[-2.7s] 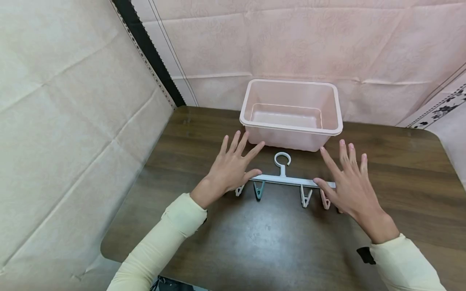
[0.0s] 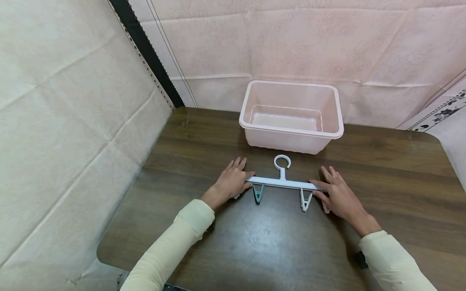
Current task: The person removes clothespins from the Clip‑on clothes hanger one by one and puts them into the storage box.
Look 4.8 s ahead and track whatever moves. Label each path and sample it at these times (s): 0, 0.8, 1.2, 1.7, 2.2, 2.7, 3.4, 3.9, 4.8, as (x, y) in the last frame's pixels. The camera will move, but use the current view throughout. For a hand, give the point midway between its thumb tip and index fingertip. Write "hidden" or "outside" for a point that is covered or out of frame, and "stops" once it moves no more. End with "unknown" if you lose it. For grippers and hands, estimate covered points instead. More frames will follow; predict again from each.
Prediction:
white plastic clip hanger: (282, 183) (282, 184) (283, 185) (283, 180) (282, 177) (283, 177) (281, 178) (282, 178) (276, 170)
orange clothespin: hidden hidden hidden hidden hidden (344, 204) hidden hidden (346, 184)
pink clothespin: (326, 208) (327, 210) (328, 213) (324, 204) (325, 201) (330, 200) (330, 199) (327, 197) (325, 184)
left hand: (252, 179) (251, 180) (252, 179) (250, 174) (248, 172) (247, 174) (252, 174) (253, 175) (246, 170)
right hand: (311, 187) (313, 190) (314, 190) (316, 187) (317, 186) (322, 186) (322, 182) (324, 184) (347, 165)

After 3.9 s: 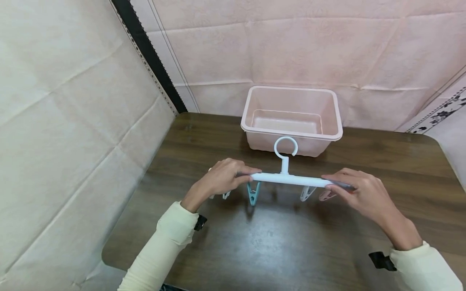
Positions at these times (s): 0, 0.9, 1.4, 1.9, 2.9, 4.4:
white plastic clip hanger: (284, 178) (278, 170) (277, 167) (276, 165) (274, 165) (277, 169)
orange clothespin: hidden (345, 183) (351, 175) (356, 176) (368, 172) (368, 174)
pink clothespin: (327, 195) (325, 183) (326, 178) (326, 175) (324, 175) (329, 181)
left hand: (255, 176) (249, 171) (248, 168) (247, 167) (245, 168) (248, 171)
right hand: (324, 184) (346, 165) (354, 167) (352, 177) (367, 171) (373, 175)

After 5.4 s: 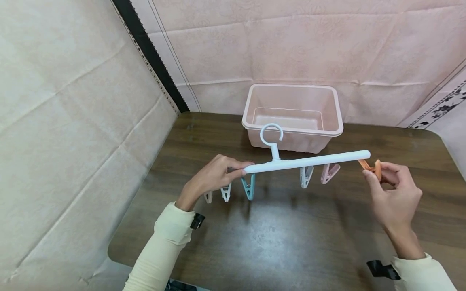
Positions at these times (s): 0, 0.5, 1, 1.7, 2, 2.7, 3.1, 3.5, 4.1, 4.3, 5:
orange clothespin: (372, 168) (374, 169) (368, 173) (370, 175) (368, 172) (349, 146) (342, 132) (334, 122) (326, 117) (325, 116) (316, 123)
pink clothespin: (329, 173) (332, 175) (331, 183) (325, 176) (321, 173) (318, 180) (318, 181) stops
right hand: (371, 167) (374, 167) (373, 175) (374, 173) (372, 171) (348, 144) (340, 130) (331, 119) (323, 116) stops

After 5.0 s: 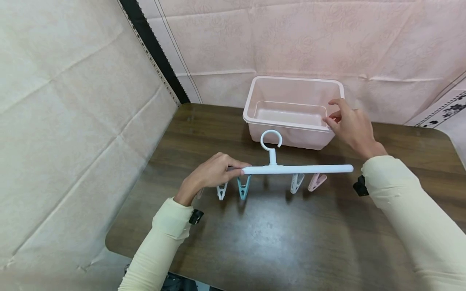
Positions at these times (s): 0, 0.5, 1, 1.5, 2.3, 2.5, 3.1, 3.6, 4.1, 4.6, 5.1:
pink clothespin: (316, 182) (317, 181) (319, 179) (321, 177) (321, 175) (324, 174) (325, 172) (325, 172) (327, 172) (333, 175) (339, 174)
right hand: (325, 111) (328, 111) (337, 118) (342, 132) (341, 158) (345, 164) (343, 172) (333, 171) (331, 168) (330, 173) (336, 173)

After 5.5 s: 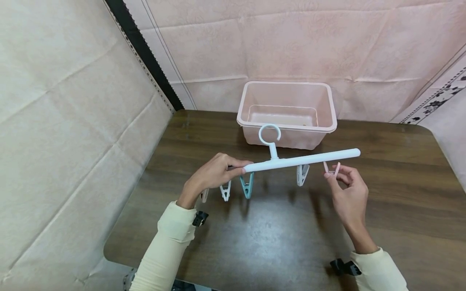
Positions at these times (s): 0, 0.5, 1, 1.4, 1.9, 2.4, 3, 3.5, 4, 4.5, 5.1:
pink clothespin: (332, 171) (334, 173) (333, 173) (333, 173) (333, 172) (332, 173) (333, 173) (336, 169) (335, 155) (334, 139) (328, 120)
right hand: (329, 169) (332, 171) (333, 173) (337, 173) (338, 173) (337, 173) (336, 173) (339, 168) (339, 152) (337, 133) (329, 116)

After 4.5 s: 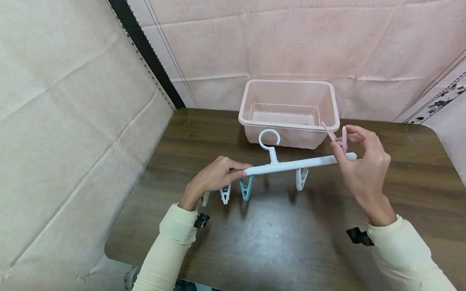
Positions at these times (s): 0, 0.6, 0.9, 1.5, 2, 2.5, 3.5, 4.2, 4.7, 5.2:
pink clothespin: (337, 138) (331, 119) (326, 116) (321, 115) (323, 114) hidden hidden hidden hidden hidden
right hand: (340, 133) (333, 115) (327, 111) (321, 111) (323, 110) (320, 111) (324, 114) (329, 128) (333, 144) (332, 158)

